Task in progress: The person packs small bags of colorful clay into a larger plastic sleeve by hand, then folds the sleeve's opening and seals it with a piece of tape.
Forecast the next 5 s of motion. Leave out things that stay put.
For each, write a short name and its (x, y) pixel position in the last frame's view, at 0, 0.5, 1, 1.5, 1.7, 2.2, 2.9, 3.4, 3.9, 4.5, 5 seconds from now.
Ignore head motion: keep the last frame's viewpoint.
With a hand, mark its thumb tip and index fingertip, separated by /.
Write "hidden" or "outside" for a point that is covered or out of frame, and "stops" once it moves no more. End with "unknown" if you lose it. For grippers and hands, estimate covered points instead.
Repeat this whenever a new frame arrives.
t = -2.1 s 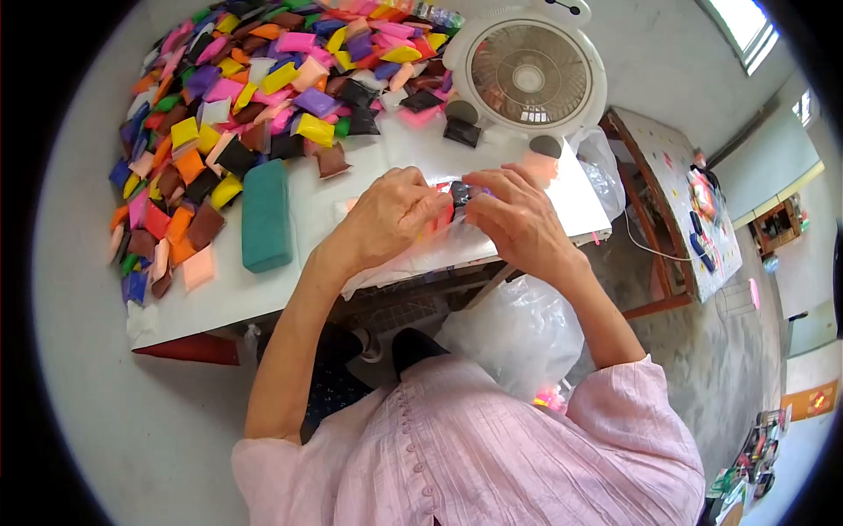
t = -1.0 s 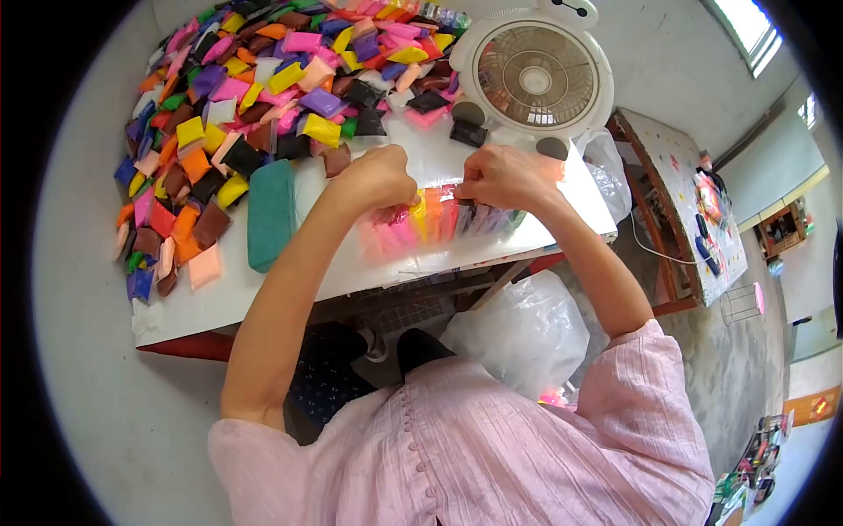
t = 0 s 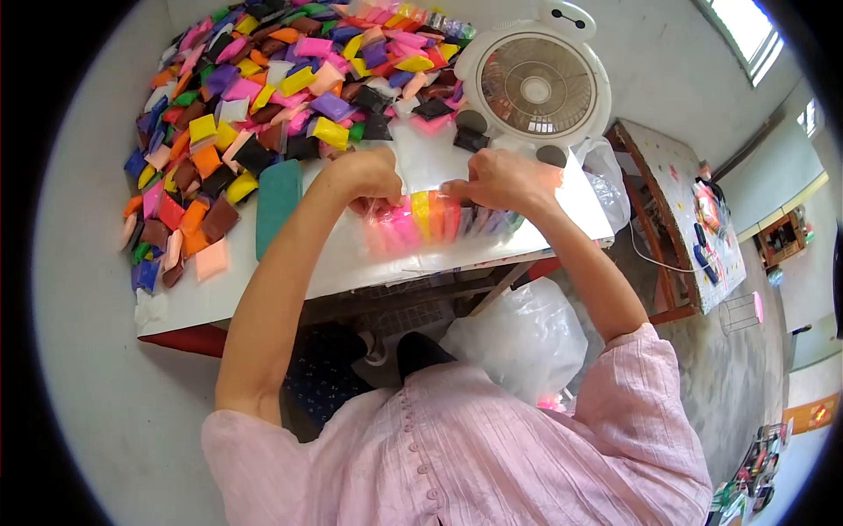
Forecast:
left hand: (397, 206)/(381, 205) (400, 202)/(377, 209) (440, 197)/(428, 193) (427, 188)/(417, 189) (427, 184)/(420, 177) (423, 189)/(411, 190) (411, 195)/(404, 191) (413, 201)/(393, 191) (409, 201)/(388, 189) (431, 186)/(431, 183) (453, 190)/(449, 191)
right hand: (447, 192)/(483, 189) (464, 189)/(489, 184) (461, 191)/(488, 187) (469, 195)/(473, 193) (465, 193)/(468, 191) (453, 189)/(460, 191) (449, 192)/(463, 191) (435, 195)/(467, 191) (431, 196)/(461, 184) (451, 176)/(472, 189) (510, 179)/(516, 184)

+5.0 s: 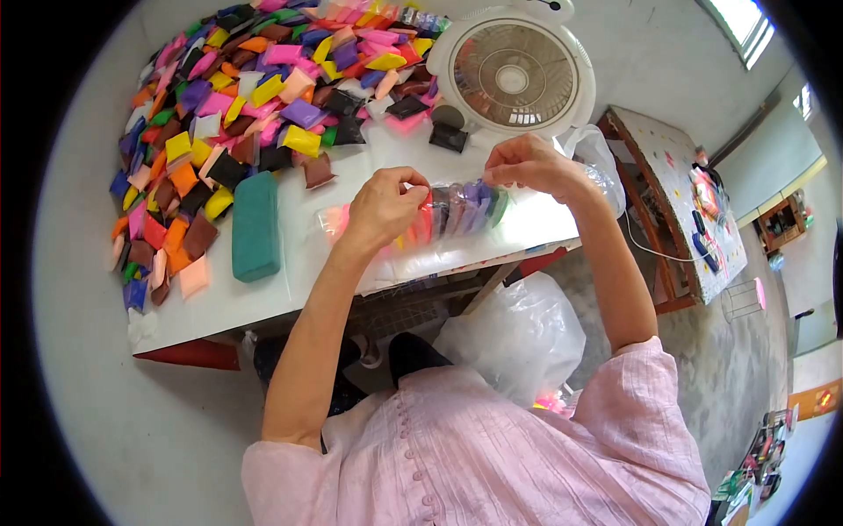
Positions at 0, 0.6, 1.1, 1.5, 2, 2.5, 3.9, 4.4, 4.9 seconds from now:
left hand: (424, 193)/(423, 193) (422, 191)/(413, 201) (422, 199)/(409, 207) (423, 199)/(409, 207) (425, 200)/(410, 206) (426, 200)/(410, 207) (415, 200)/(406, 200) (414, 197)/(404, 199) (354, 165)/(364, 158)
right hand: (483, 177)/(491, 182) (486, 176)/(491, 185) (492, 189)/(508, 198) (508, 195)/(516, 205) (504, 203)/(509, 206) (514, 192)/(514, 204) (473, 192)/(472, 190) (526, 174)/(526, 178) (410, 188)/(398, 188)

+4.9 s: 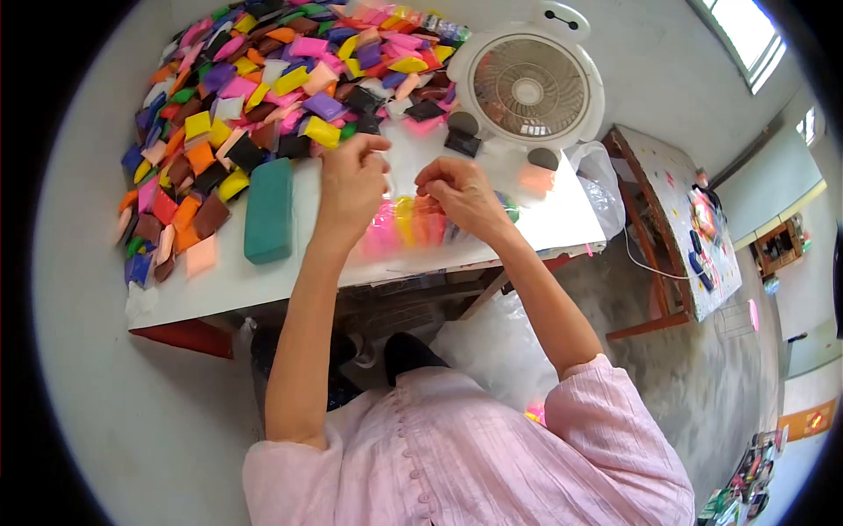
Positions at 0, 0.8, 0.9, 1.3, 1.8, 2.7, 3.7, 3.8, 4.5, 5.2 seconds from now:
clear plastic sleeve of colorful clay packets: (424, 222) (406, 227) (403, 225) (408, 225) (406, 227) (409, 226) (412, 223) (411, 223) (413, 221) (419, 217)
left hand: (379, 157)/(388, 152) (342, 244)/(329, 219) (331, 247)/(323, 222) (327, 242)/(327, 223) (330, 219)/(345, 207) (314, 202)/(322, 206) (312, 209)/(314, 224) (312, 212)/(312, 226) (311, 214)/(310, 194) (352, 241)/(348, 213)
right hand: (428, 184)/(416, 184) (376, 208)/(367, 199) (370, 210)/(361, 200) (364, 206)/(361, 205) (366, 201)/(363, 202) (365, 200)/(359, 195) (366, 213)/(357, 211) (365, 213)/(357, 210) (359, 233)/(358, 214) (365, 238)/(362, 214)

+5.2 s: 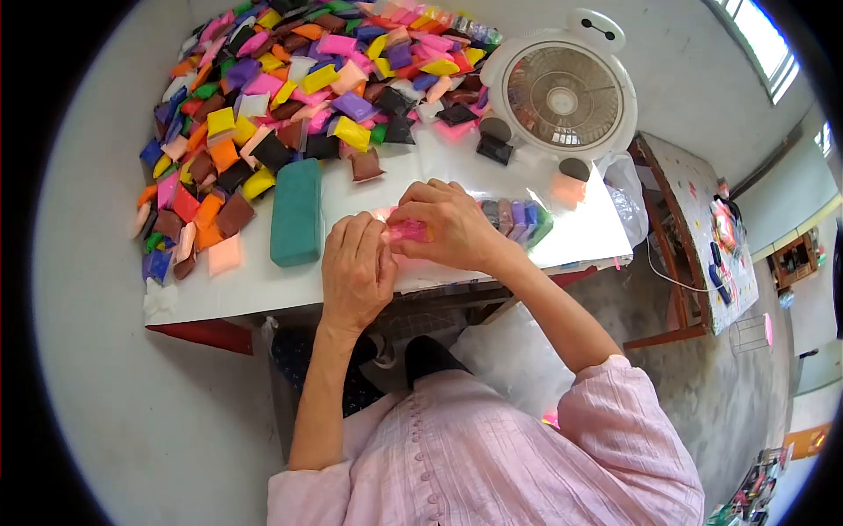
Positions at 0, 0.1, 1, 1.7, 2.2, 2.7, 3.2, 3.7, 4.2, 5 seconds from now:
left hand: (385, 249)/(382, 221) (383, 250)/(380, 222) (386, 245)/(384, 214) (385, 243)/(386, 214) (423, 241)/(423, 212) (423, 241)/(424, 211) (424, 241)/(422, 212) (477, 236)/(477, 211) stops
right hand: (398, 246)/(396, 221) (406, 248)/(406, 223) (401, 246)/(398, 218) (434, 249)/(437, 213) (437, 246)/(443, 214) (468, 241)/(476, 213) (493, 239)/(504, 206) (492, 240)/(504, 207) (504, 240)/(523, 207) (504, 226)/(501, 203)

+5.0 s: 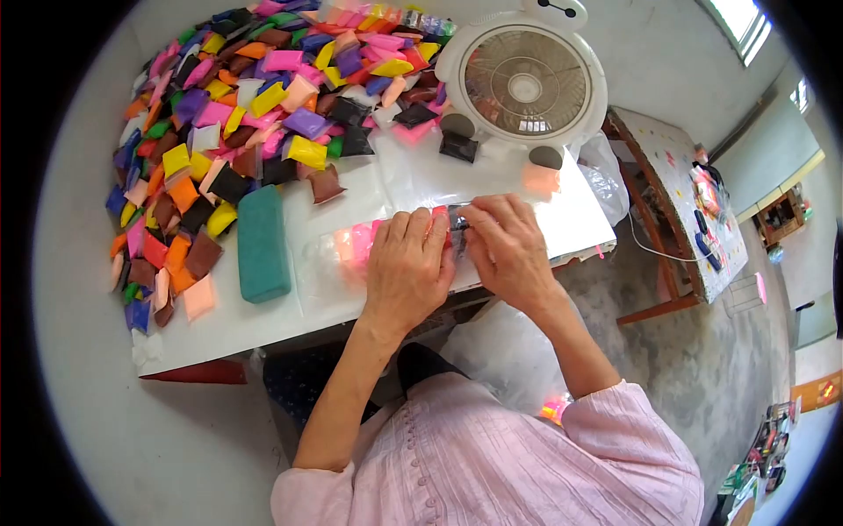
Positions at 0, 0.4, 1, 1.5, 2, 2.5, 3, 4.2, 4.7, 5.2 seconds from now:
clear plastic sleeve of colorful clay packets: (429, 237) (430, 237) (425, 240) (422, 239) (420, 241) (412, 245) (410, 245) (405, 263) (403, 265) (400, 271)
left hand: (444, 252)/(442, 219) (439, 252)/(433, 222) (442, 248)/(432, 226) (382, 263)/(364, 232) (381, 261)/(373, 242) (358, 260)/(348, 238) (343, 264)/(308, 220) (351, 300)/(320, 260) (340, 316)/(308, 285) (306, 308)/(304, 291)
right hand: (473, 234)/(466, 211) (484, 228)/(493, 211) (447, 230)/(447, 220) (490, 213)/(491, 211) (449, 232)/(450, 225) (450, 222)/(447, 208) (450, 249)/(451, 181) (446, 263)/(426, 216) (444, 268)/(430, 231) (384, 306)/(365, 273)

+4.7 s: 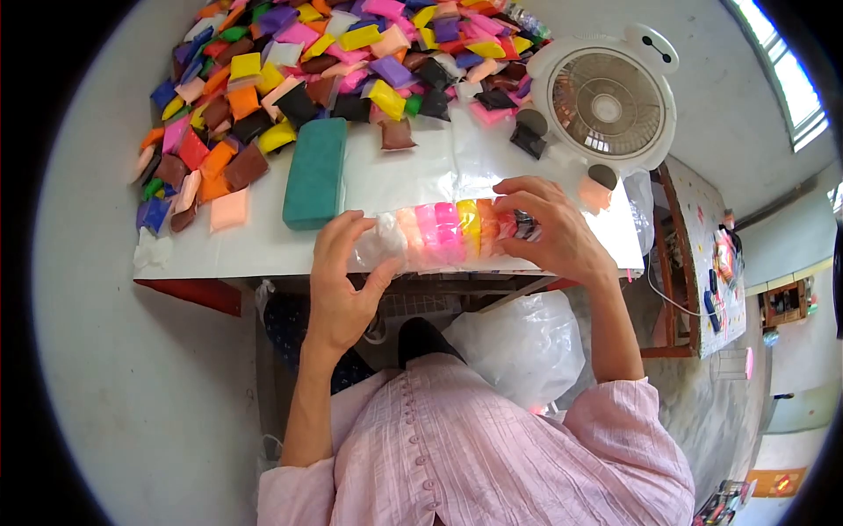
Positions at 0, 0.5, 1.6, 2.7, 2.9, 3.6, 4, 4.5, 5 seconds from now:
clear plastic sleeve of colorful clay packets: (472, 230) (468, 235) (455, 238) (451, 235) (451, 236) (459, 233) (463, 232) stops
left hand: (393, 263)/(369, 223) (358, 245)/(360, 228) (365, 235)/(365, 219) (369, 227)/(367, 217) (364, 232)/(364, 222) (367, 231)/(359, 234) (365, 230)/(357, 240) (377, 220)/(362, 252) (380, 224)/(379, 245)
right hand: (506, 245)/(503, 207) (439, 265)/(433, 226) (437, 262)/(424, 224) (432, 264)/(424, 227) (432, 264)/(424, 227) (436, 266)/(424, 225) stops

